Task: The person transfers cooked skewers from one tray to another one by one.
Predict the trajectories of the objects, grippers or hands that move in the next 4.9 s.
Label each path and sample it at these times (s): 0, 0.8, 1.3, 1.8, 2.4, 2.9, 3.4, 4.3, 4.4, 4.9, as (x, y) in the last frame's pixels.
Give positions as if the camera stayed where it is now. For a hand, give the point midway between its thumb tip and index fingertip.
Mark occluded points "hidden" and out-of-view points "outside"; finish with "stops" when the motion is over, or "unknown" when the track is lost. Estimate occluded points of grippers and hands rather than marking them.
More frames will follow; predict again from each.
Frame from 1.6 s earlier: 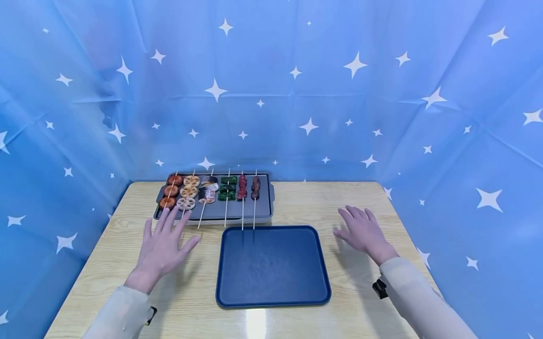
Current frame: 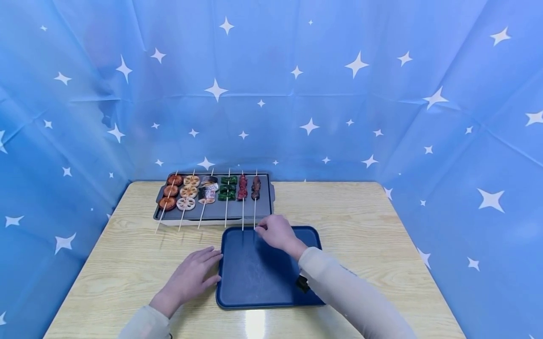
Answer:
brown meat skewer: (255, 191) (256, 191) (256, 191) (256, 191) (273, 177) (291, 181) (296, 197) (302, 233) (304, 234) (308, 244)
right hand: (262, 230) (256, 229) (256, 227) (258, 227) (273, 222) (296, 229) (307, 244) (322, 284) (323, 286) (329, 295)

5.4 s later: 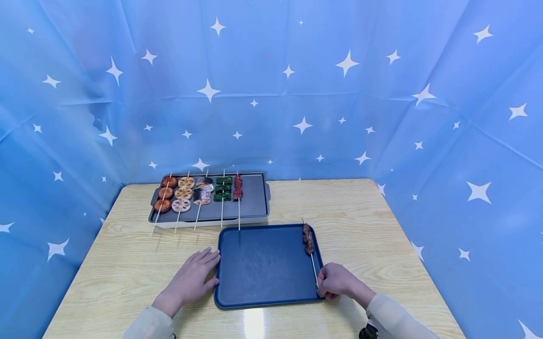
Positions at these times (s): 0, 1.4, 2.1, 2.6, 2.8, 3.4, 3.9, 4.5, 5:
right hand: (330, 293) (330, 286) (308, 247) (271, 236) (258, 234) (243, 231) (243, 226) (242, 225) (247, 225)

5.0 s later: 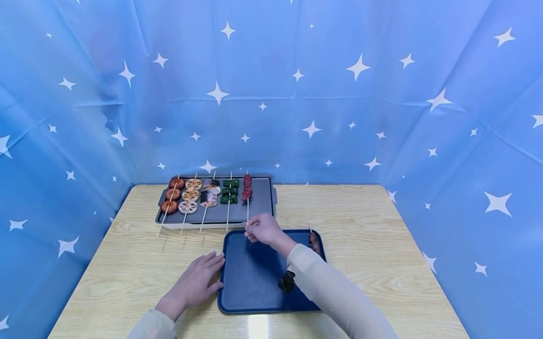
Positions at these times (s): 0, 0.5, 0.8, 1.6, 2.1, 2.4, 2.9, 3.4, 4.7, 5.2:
red meat skewer: (247, 190) (255, 183) (261, 181) (285, 174) (295, 184) (297, 197) (298, 224) (298, 239) (302, 249) (301, 250)
right hand: (252, 228) (257, 224) (264, 221) (287, 220) (302, 227) (306, 243) (309, 274) (314, 290) stops

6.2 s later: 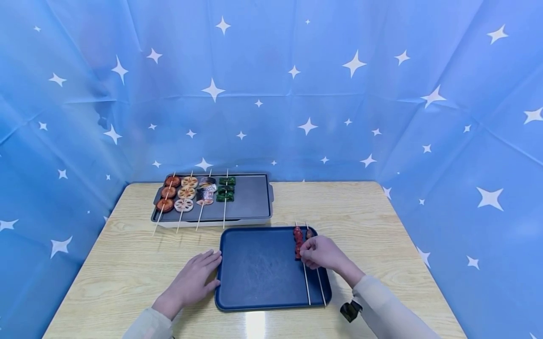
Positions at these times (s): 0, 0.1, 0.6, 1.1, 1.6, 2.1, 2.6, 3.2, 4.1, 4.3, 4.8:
green pepper skewer: (226, 190) (226, 190) (226, 190) (226, 190) (226, 190) (226, 190) (226, 190) (226, 190) (225, 192) (225, 192) (233, 180)
right hand: (308, 255) (303, 252) (270, 245) (241, 237) (231, 234) (228, 230) (228, 229) (226, 228) (228, 222) stops

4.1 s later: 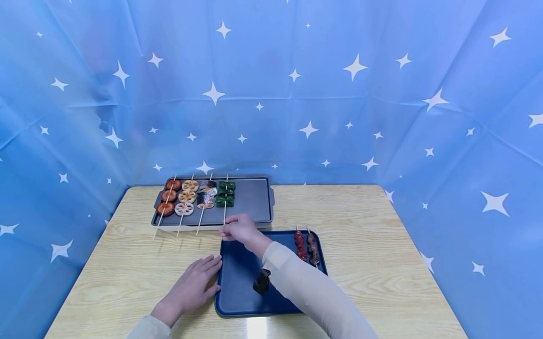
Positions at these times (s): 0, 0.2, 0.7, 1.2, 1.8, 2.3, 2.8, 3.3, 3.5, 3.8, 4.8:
green pepper skewer: (226, 195) (225, 195) (233, 183) (240, 176) (254, 178) (269, 179) (285, 190) (291, 207) (288, 219) (287, 231) (285, 250)
right hand: (228, 225) (229, 225) (231, 223) (241, 220) (257, 223) (275, 226) (293, 237) (301, 255) (301, 269) (301, 281) (298, 297)

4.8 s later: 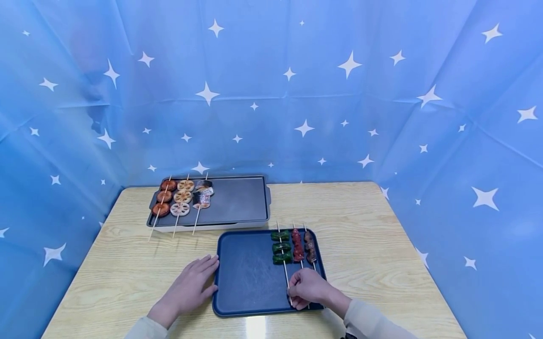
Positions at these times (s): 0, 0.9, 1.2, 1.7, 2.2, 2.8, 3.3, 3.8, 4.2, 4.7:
right hand: (296, 296) (296, 295) (298, 285) (310, 254) (327, 243) (327, 251) stops

